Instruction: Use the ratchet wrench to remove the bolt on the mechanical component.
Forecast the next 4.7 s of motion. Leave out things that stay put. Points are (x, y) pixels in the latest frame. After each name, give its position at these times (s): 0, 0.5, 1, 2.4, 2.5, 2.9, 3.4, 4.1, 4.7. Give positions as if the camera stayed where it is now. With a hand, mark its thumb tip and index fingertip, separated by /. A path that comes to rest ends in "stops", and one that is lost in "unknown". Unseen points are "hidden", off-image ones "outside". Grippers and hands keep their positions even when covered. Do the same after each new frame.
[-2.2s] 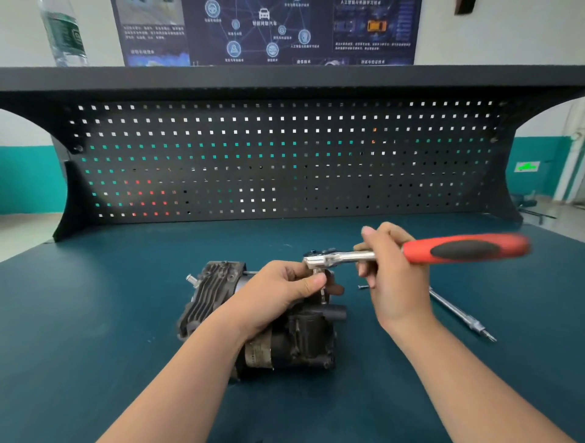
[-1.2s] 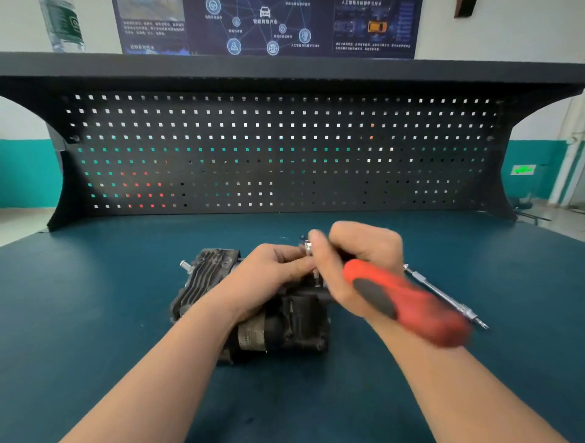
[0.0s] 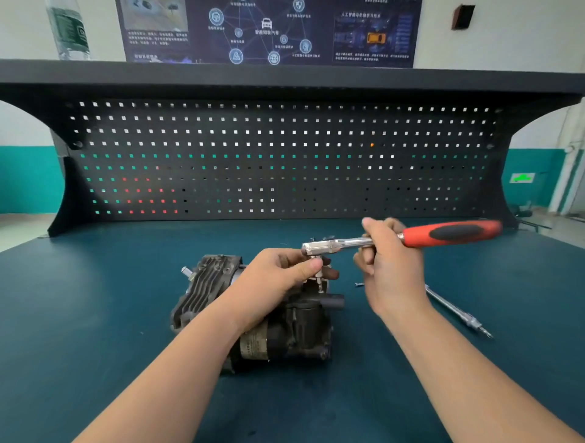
red-handled ratchet wrench: (402, 237) (402, 240) (301, 298) (323, 282) (343, 284) (397, 234) (397, 243) stops
left hand: (323, 262)/(332, 264) (324, 261)/(330, 260) (316, 276)/(324, 280) (325, 268)/(332, 279) (328, 275)/(336, 273) (325, 266)/(333, 266) (327, 264)/(335, 262) (326, 259)/(335, 265) (328, 259)/(336, 261)
right hand: (365, 217)/(386, 241) (360, 220)/(360, 233) (289, 257)/(315, 277) (302, 249)/(328, 272) (306, 251)/(334, 274) (366, 213)/(369, 234) (371, 220)/(361, 237) (365, 224)/(362, 237) (365, 225)/(361, 236)

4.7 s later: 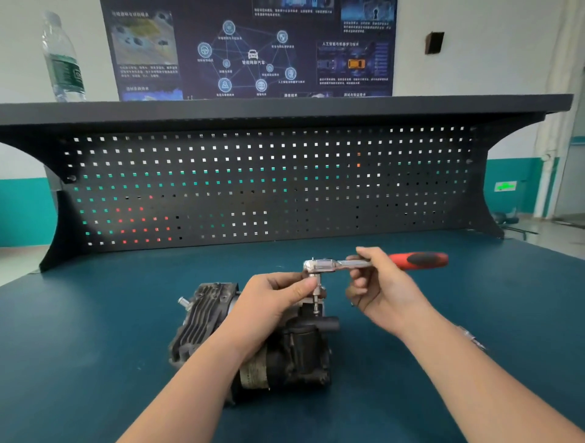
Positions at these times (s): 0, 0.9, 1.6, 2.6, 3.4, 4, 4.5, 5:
red-handled ratchet wrench: (388, 262) (403, 253) (397, 261) (377, 262) (389, 261) (340, 289) (389, 254) (379, 267)
left hand: (321, 283)/(329, 284) (319, 290)/(323, 284) (314, 296)/(318, 289) (318, 289)/(328, 286) (319, 289)/(325, 285) (312, 295)/(325, 293) (318, 291)/(317, 285) (321, 288)/(323, 285)
right hand: (355, 247)/(351, 258) (374, 232)/(362, 255) (364, 241)/(353, 259) (346, 246)/(347, 261) (361, 245)/(367, 258) (301, 264)/(331, 293) (364, 234)/(368, 254) (351, 252)/(356, 267)

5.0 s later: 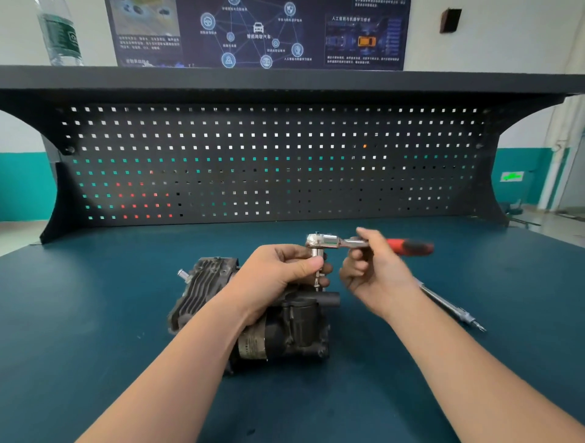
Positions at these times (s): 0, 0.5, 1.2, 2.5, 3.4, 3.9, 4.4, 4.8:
red-handled ratchet wrench: (382, 245) (354, 264) (343, 274) (393, 237) (393, 227) (350, 265) (374, 248) (375, 241)
left hand: (322, 263)/(325, 261) (318, 265)/(327, 258) (323, 271)/(327, 264) (321, 268)/(319, 264) (326, 265)/(309, 262) (319, 268)/(325, 263) (322, 257)/(326, 260) (322, 262)/(324, 257)
right hand: (354, 229)/(358, 244) (314, 235)/(333, 263) (323, 222)/(326, 254) (354, 221)/(355, 232) (360, 210)/(360, 226) (314, 228)/(342, 257) (346, 230)/(346, 243) (334, 215)/(347, 248)

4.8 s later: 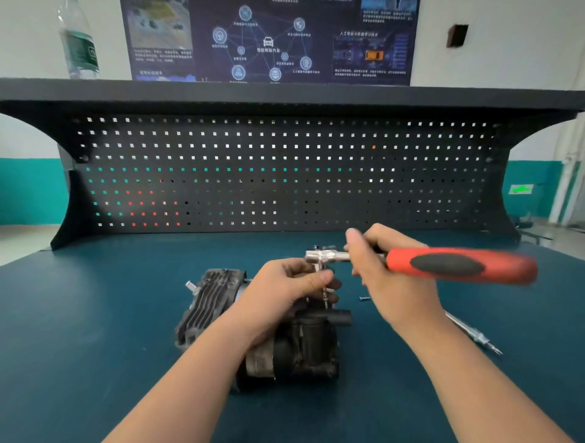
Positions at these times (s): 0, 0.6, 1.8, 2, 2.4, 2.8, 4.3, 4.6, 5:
red-handled ratchet wrench: (389, 259) (390, 260) (406, 249) (366, 288) (399, 251) (385, 266) (353, 291) (397, 251) (411, 247)
left hand: (333, 278)/(335, 273) (328, 302)/(332, 272) (331, 272)/(335, 274) (334, 283)/(336, 275) (329, 278)/(335, 278) (334, 292)/(338, 275) (332, 284)/(340, 282) (341, 284)/(339, 275) (334, 298)/(330, 264)
right hand: (347, 232)/(359, 266) (356, 242)/(357, 255) (366, 221)/(373, 257) (331, 248)/(350, 280) (363, 233)/(360, 245) (343, 235)/(353, 267) (321, 251)/(343, 278) (365, 231)/(367, 246) (371, 225)/(378, 244)

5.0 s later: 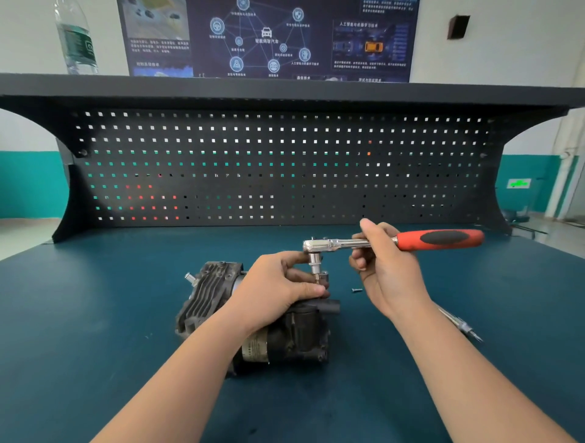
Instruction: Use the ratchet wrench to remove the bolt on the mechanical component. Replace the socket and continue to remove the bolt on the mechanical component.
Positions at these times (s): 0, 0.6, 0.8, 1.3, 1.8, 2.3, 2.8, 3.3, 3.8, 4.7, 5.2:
red-handled ratchet wrench: (397, 241) (473, 260) (460, 269) (433, 276) (423, 309) (419, 302) (419, 302) (419, 302) (421, 302) (423, 303) (421, 307)
short socket bit: (315, 266) (401, 224) (412, 256) (396, 271) (394, 271) (390, 271) (390, 271) hidden hidden (393, 276) (391, 277)
black and silver compressor unit: (259, 324) (259, 324) (259, 324) (259, 324) (259, 324) (259, 324) (259, 324) (259, 324) (259, 324) (259, 312) (258, 313)
small silver bolt: (321, 292) (341, 284) (346, 282) (356, 278) stops
black plastic pipe fitting: (314, 306) (314, 306) (314, 306) (314, 306) (314, 306) (316, 306) (318, 290) (361, 244) (336, 258) stops
left hand: (325, 289)/(322, 257) (356, 252)/(358, 252) (369, 264)/(367, 266) (367, 273)/(361, 273) (324, 259)/(326, 270) (327, 326)/(298, 309) (330, 303)/(317, 284) (328, 309)/(318, 315) (329, 316)/(317, 316) (239, 285)/(236, 296) (253, 297)/(248, 300)
right hand: (360, 220)/(366, 239) (456, 226)/(453, 234) (440, 251)/(444, 253) (409, 264)/(418, 269) (397, 277)/(380, 271) (309, 323)/(325, 302) (327, 270)/(345, 293) (370, 227)/(373, 239) (340, 245)/(342, 256) (410, 291)/(415, 290) (416, 304)/(417, 305)

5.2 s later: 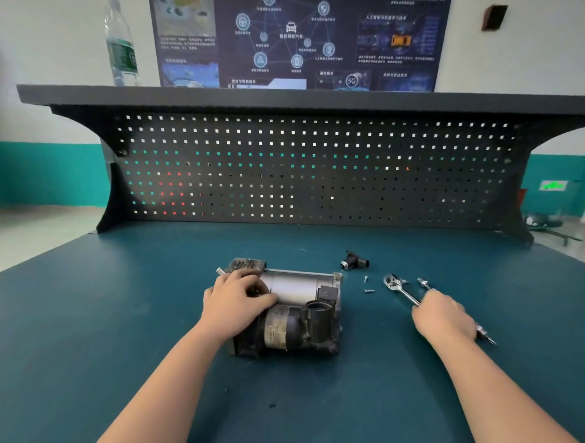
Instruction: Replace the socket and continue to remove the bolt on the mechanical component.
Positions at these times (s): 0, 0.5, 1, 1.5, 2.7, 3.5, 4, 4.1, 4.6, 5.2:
red-handled ratchet wrench: (428, 311) (432, 292) (400, 279) (405, 326) (476, 311) (469, 304) (446, 301) (444, 302) (450, 310) (473, 309)
short socket bit: (402, 281) (408, 254) (363, 227) (360, 268) (389, 310) (390, 299) stops
long silver extension bar with bit: (448, 305) (448, 305) (448, 305) (448, 305) (448, 305) (392, 194) (352, 254) (352, 251) (347, 253) (358, 260)
left hand: (274, 293)/(271, 295) (265, 290)/(266, 293) (316, 232)/(326, 233) (358, 267)/(370, 268) (379, 313)/(378, 315) (382, 205)/(396, 204) (359, 258)/(367, 253) (357, 254)/(368, 245) (354, 256)/(362, 248) (365, 264)/(376, 258)
right hand: (425, 308)/(426, 309) (426, 284)/(431, 288) (387, 258)/(388, 285) (381, 256)/(367, 285) (449, 317)/(463, 311) (434, 238)/(424, 263) (428, 239)/(413, 258) (427, 240)/(413, 260) (419, 244)/(413, 269) (432, 245)/(424, 273)

